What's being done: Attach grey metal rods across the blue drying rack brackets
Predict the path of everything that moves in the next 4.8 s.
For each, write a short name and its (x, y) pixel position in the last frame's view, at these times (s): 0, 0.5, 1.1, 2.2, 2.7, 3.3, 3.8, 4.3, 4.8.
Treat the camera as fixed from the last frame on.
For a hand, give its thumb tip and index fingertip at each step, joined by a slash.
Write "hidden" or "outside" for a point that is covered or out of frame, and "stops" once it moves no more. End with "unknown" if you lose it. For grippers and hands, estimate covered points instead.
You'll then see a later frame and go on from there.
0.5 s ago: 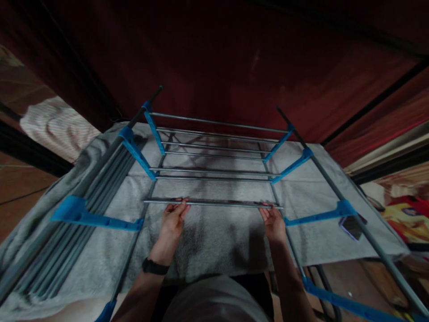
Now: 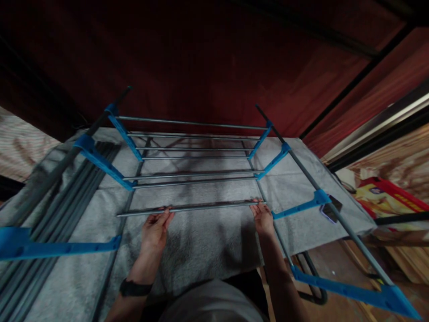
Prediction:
left hand: (170, 209)/(161, 214) (169, 211)/(162, 212) (169, 211)/(162, 214) (169, 210)/(160, 216) (168, 211)/(160, 217) (168, 210)/(159, 218) (173, 212)/(164, 218) (174, 213)/(165, 219) (177, 213)/(170, 217)
right hand: (258, 203)/(260, 205) (256, 204)/(259, 203) (256, 205)/(259, 203) (254, 205)/(260, 204) (260, 204)/(262, 201) (257, 205)/(260, 203) (246, 208)/(251, 205) stops

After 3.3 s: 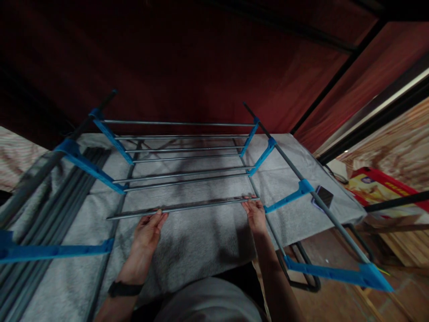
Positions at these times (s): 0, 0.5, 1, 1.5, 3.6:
left hand: (161, 211)/(152, 219) (165, 213)/(156, 218) (166, 214)/(157, 220) (169, 213)/(162, 218) (175, 212)/(169, 214)
right hand: (249, 201)/(253, 199) (238, 204)/(243, 201) (238, 202)/(242, 201) (241, 203)/(243, 203) (226, 206)/(226, 208)

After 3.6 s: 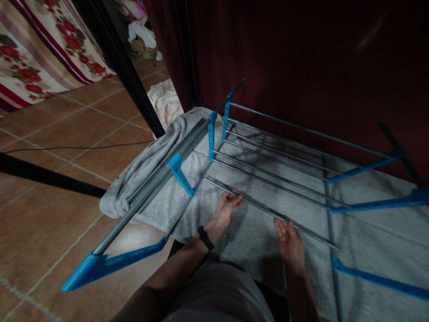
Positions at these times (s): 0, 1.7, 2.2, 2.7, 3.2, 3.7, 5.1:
grey metal rod: (261, 208) (256, 202) (259, 198) (264, 180) (311, 162) (281, 195) (259, 200)
left hand: (244, 196)/(237, 194) (254, 196)/(246, 194) (266, 196)/(260, 196) (283, 199)/(280, 196) (271, 200)/(276, 190) (251, 202)/(254, 203) (222, 187)/(225, 185)

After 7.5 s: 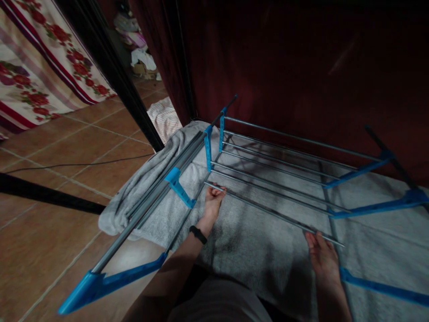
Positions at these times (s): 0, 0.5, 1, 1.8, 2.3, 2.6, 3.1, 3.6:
grey metal rod: (266, 210) (266, 210) (265, 211) (258, 205) (258, 205) (257, 204) (256, 205) (259, 207)
left hand: (226, 191)/(217, 187) (227, 193)/(216, 185) (230, 192)/(220, 188) (236, 192)/(228, 193) (238, 197)/(230, 197) (236, 196)/(229, 196) (243, 199)/(236, 200) (245, 202)/(237, 200)

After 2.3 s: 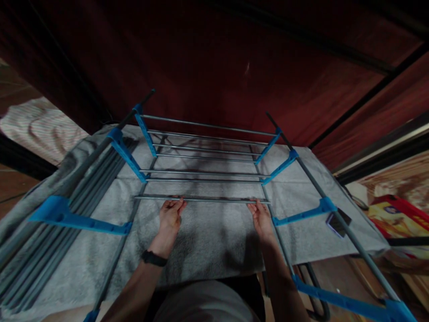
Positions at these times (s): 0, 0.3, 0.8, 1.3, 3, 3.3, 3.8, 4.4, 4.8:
left hand: (184, 200)/(175, 204) (183, 200)/(174, 203) (190, 200)/(182, 203) (193, 202)/(183, 204) (140, 196)/(138, 201) (152, 196)/(148, 203) (187, 200)/(178, 203) (212, 205)/(204, 204) (225, 206)/(220, 207)

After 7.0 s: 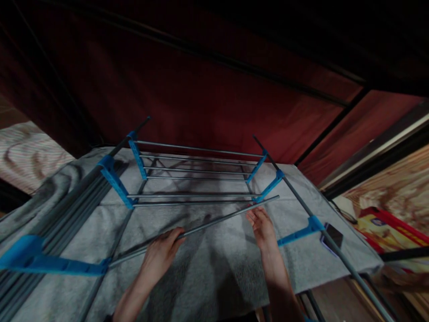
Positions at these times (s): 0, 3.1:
left hand: (183, 238)/(185, 236) (157, 221)/(148, 235)
right hand: (253, 209)/(257, 209) (251, 224)/(253, 226)

